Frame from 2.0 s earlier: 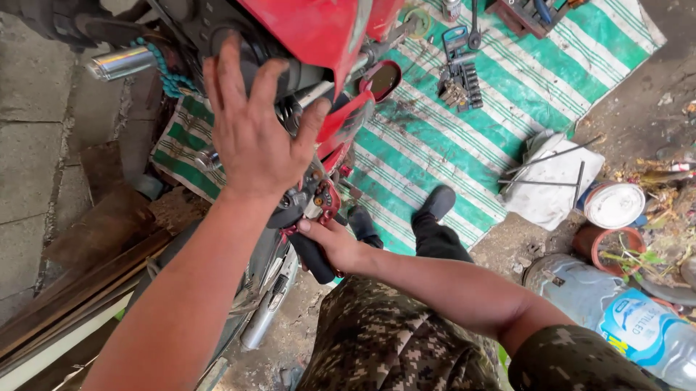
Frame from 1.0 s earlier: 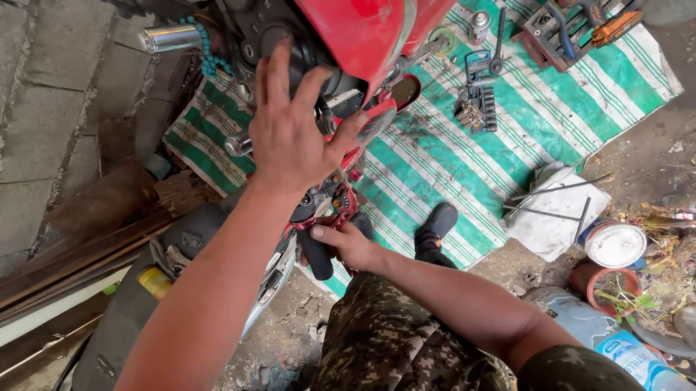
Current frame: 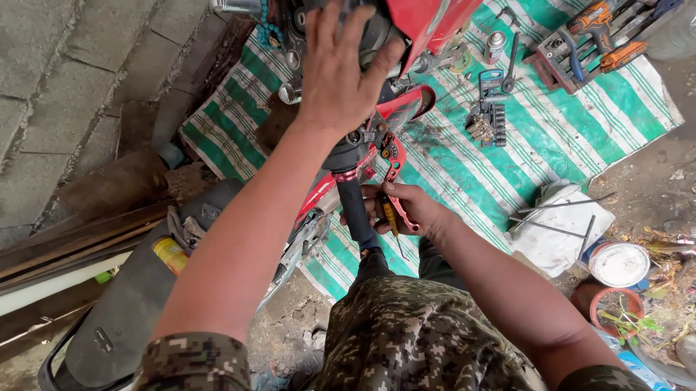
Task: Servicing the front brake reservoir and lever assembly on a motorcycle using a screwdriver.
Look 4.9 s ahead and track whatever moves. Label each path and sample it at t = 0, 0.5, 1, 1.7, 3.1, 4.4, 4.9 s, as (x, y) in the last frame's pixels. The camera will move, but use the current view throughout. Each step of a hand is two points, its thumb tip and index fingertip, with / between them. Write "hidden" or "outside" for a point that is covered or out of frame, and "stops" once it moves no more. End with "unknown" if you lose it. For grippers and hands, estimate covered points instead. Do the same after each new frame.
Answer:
red brake lever: (390, 182) (397, 176) (389, 177) (376, 183) (372, 186) (373, 190) (390, 185)
left hand: (392, 52)/(373, 11) (412, 45)/outside (409, 55)/(382, 16) (409, 50)/(382, 11) (406, 39)/(382, 3) (409, 30)/outside (407, 31)/outside
right hand: (384, 187)/(348, 198) (397, 187)/(355, 192) (378, 184)/(340, 200) (347, 198)/(336, 208) (381, 210)/(348, 214) (378, 222)/(355, 215) (380, 199)/(351, 206)

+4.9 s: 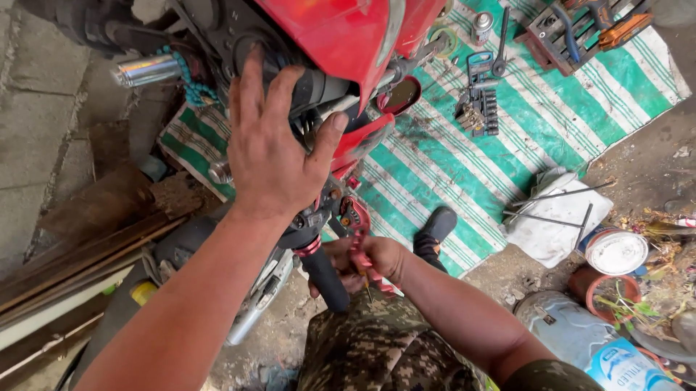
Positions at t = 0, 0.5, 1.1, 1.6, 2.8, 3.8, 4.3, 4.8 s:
red brake lever: (357, 241) (341, 245) (339, 243) (367, 238) (340, 244) (336, 245) (353, 243) (335, 244)
left hand: (340, 117)/(302, 68) (340, 111)/(292, 53) stops
right hand: (345, 260)/(316, 269) (353, 290)/(318, 275) (347, 286)/(313, 281) (395, 251)/(311, 258) (349, 278)/(313, 270) (346, 277)/(309, 272) (361, 284)/(308, 267) (346, 284)/(313, 280)

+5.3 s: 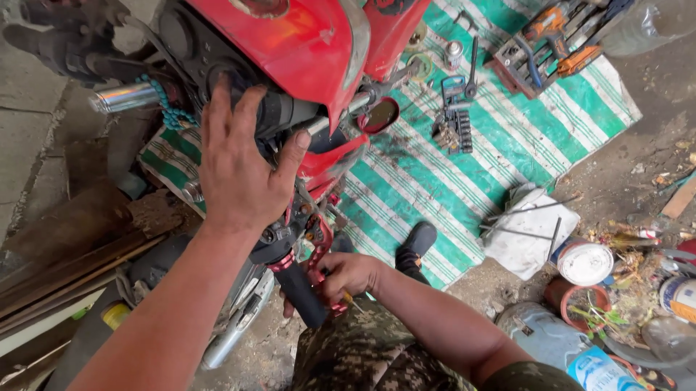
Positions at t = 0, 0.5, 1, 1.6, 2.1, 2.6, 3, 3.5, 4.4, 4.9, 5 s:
red brake lever: (314, 258) (326, 259) (314, 265) (315, 261) (317, 253) (334, 251) (323, 248) (321, 245) (337, 234) stops
left hand: (301, 136)/(263, 87) (300, 135)/(262, 88) (306, 145)/(268, 97) (301, 136)/(259, 88) (306, 146)/(267, 97) (297, 126)/(260, 85) (293, 103)/(252, 67) (286, 89)/(248, 57) (282, 79)/(242, 49) (285, 74)/(243, 47) (283, 73)/(240, 46)
right hand: (320, 298)/(292, 300) (312, 285)/(285, 293) (320, 301)/(295, 304) (322, 299)/(290, 296) (306, 295)/(326, 280) (355, 289)/(361, 235) (313, 357)/(343, 280) (322, 363)/(347, 284) (380, 316)/(371, 274) (382, 307)/(382, 312) (369, 313)/(357, 286)

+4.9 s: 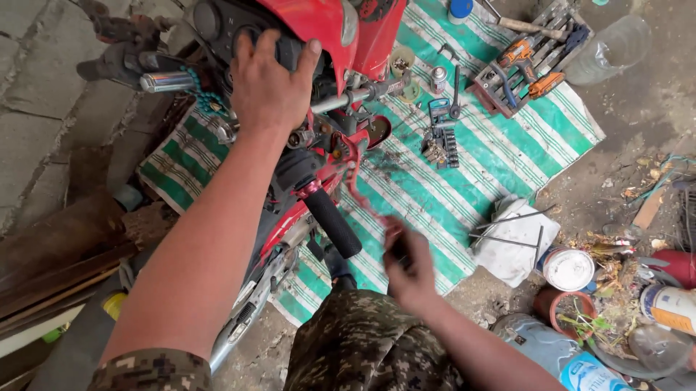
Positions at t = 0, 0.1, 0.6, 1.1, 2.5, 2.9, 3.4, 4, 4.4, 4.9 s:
red brake lever: (353, 187) (351, 188) (337, 184) (359, 176) (331, 181) (358, 174) (336, 175) (359, 181) (341, 178) (368, 171)
left hand: (313, 45)/(276, 30) (312, 45)/(274, 29) (310, 43)/(273, 27) (307, 40)/(272, 24) (310, 43)/(271, 22) (307, 39)/(270, 14) (307, 38)/(273, 18) (307, 42)/(271, 20) (306, 35)/(265, 8) (301, 29)/(263, 8)
right hand: (388, 254)/(389, 255) (377, 257)/(367, 234) (387, 249)/(381, 248) (405, 236)/(393, 210) (377, 269)/(372, 220) (385, 250)/(386, 217) (384, 253)/(380, 220) (391, 245)/(376, 222) (390, 241)/(385, 210) (432, 210)/(435, 197)

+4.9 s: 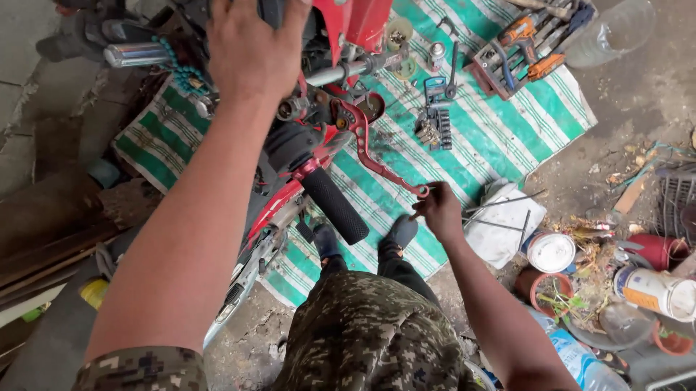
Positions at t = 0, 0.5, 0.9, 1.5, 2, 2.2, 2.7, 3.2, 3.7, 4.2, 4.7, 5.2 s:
red brake lever: (367, 160) (365, 155) (365, 155) (367, 153) (341, 166) (335, 166) (353, 166) (356, 160) (351, 152) (341, 159) (361, 148) (347, 145)
small yellow-handled screwdriver: (418, 213) (487, 160) (493, 155) (511, 140) stops
left hand: outside outside outside outside (297, 2)/outside outside outside outside outside outside outside outside
right hand: (428, 198)/(432, 185) (499, 164)/(500, 173) (412, 220)/(407, 200) (421, 191)/(427, 172) (392, 221)/(384, 201) (373, 234)/(377, 202) (365, 251)/(381, 200) (385, 225)/(389, 187) (386, 220)/(394, 187) (364, 246)/(380, 186) (385, 230)/(403, 161) (381, 247)/(386, 171)

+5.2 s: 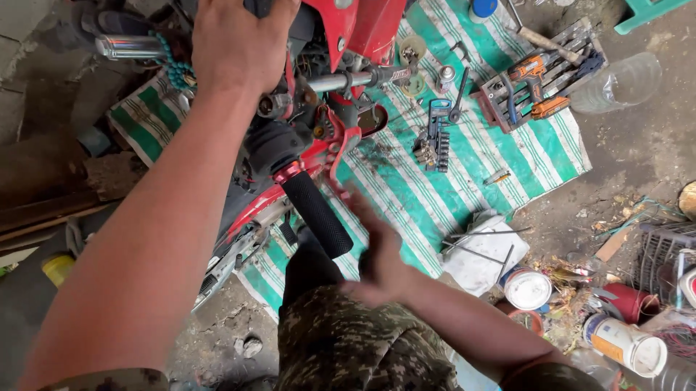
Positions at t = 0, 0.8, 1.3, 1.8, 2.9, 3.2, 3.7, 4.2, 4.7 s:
red brake lever: (333, 172) (352, 167) (329, 172) (332, 176) (325, 168) (343, 171) (337, 170) (337, 168) (346, 171)
left hand: outside outside (293, 2)/outside outside outside outside outside outside outside
right hand: (348, 287)/(366, 209) (359, 280)/(369, 211) (347, 286)/(366, 202) (355, 260)/(373, 202) (348, 268)/(370, 195) (364, 265)/(387, 179) (346, 274)/(365, 194) (366, 262)/(380, 183) (347, 271)/(367, 198)

